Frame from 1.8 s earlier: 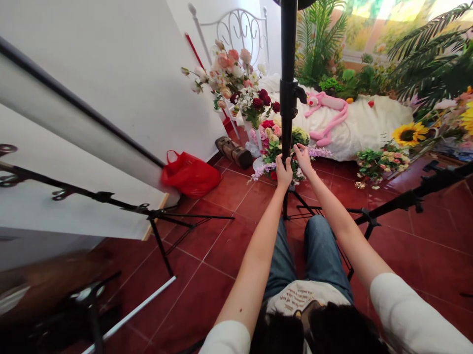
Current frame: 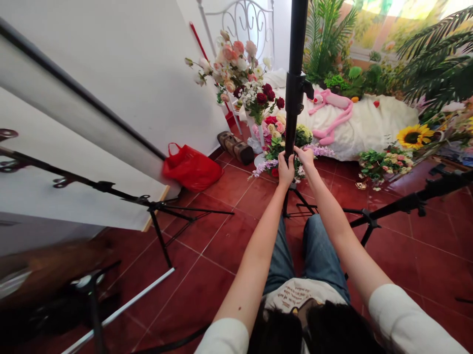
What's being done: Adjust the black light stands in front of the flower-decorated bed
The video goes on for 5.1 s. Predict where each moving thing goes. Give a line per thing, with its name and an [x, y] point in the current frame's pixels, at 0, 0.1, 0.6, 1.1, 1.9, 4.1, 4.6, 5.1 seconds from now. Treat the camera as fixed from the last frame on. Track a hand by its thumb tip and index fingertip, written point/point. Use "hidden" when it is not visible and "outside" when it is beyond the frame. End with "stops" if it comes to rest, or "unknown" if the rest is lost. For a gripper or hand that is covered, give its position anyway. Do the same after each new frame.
black light stand with LED lamp: [414, 201] [414, 201] [414, 201] [414, 201] [441, 186] [440, 181] [442, 181] [445, 181]
left hand: [291, 155]/[290, 153] [291, 155]/[290, 153] [292, 155]/[289, 151] [350, 184]/[350, 179] [429, 190]/[423, 192] [424, 191]/[420, 186] unknown
right hand: [291, 145]/[300, 152] [291, 146]/[300, 152] [336, 195]/[340, 195] [377, 225]/[377, 225] [417, 202]/[415, 213] [416, 217]/[423, 212] [408, 207]/[410, 219] [417, 205]/[417, 221]

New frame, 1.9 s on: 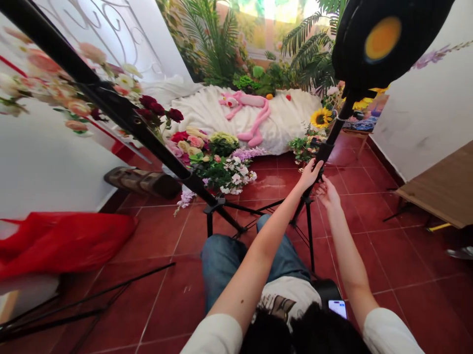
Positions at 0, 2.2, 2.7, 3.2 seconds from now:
right hand: [319, 173]/[322, 182] [323, 185]/[326, 179] [318, 179]/[323, 187] [322, 175]/[326, 188]

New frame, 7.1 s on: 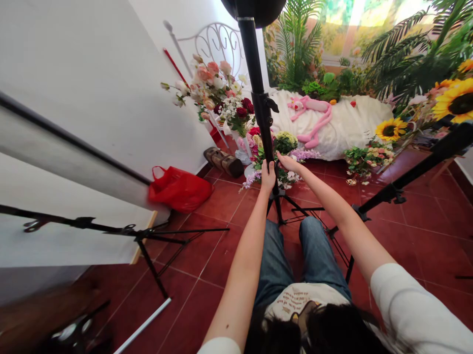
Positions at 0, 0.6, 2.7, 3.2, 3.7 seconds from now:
right hand: [273, 155]/[275, 160] [279, 157]/[277, 161] [264, 136]/[269, 119] [252, 119]/[259, 106] [258, 152]/[265, 137]

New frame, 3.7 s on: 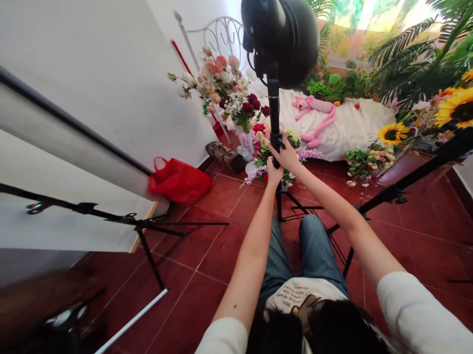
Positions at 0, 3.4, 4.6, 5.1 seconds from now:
black light stand with dome reflector lamp: [276, 144] [276, 146] [276, 153] [276, 153]
black light stand with LED lamp: [395, 189] [395, 189] [395, 189] [423, 168]
left hand: [285, 161]/[277, 159] [285, 161]/[277, 161] [366, 178]/[366, 177] [410, 175]/[405, 184]

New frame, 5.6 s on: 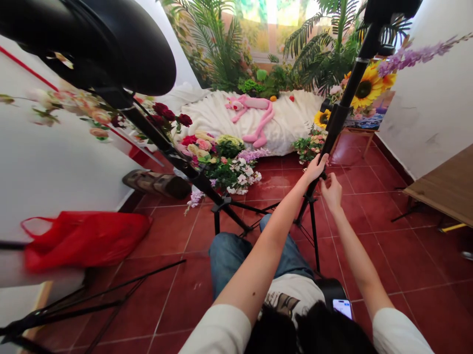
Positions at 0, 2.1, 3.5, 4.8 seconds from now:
left hand: [328, 153]/[328, 162] [327, 163]/[326, 156] stops
right hand: [321, 177]/[323, 180] [316, 147]/[321, 138] [325, 175]/[329, 183] [329, 169]/[324, 184]

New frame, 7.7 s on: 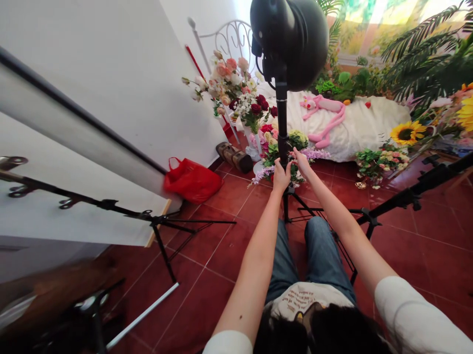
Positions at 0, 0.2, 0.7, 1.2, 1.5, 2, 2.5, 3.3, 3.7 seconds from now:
right hand: [292, 148]/[289, 157] [281, 160]/[285, 156] [276, 138]/[278, 132] [292, 137]/[285, 139] [293, 147]/[288, 151] [288, 152]/[292, 152] [287, 152]/[288, 153] [293, 150]/[296, 157] [287, 150]/[297, 154]

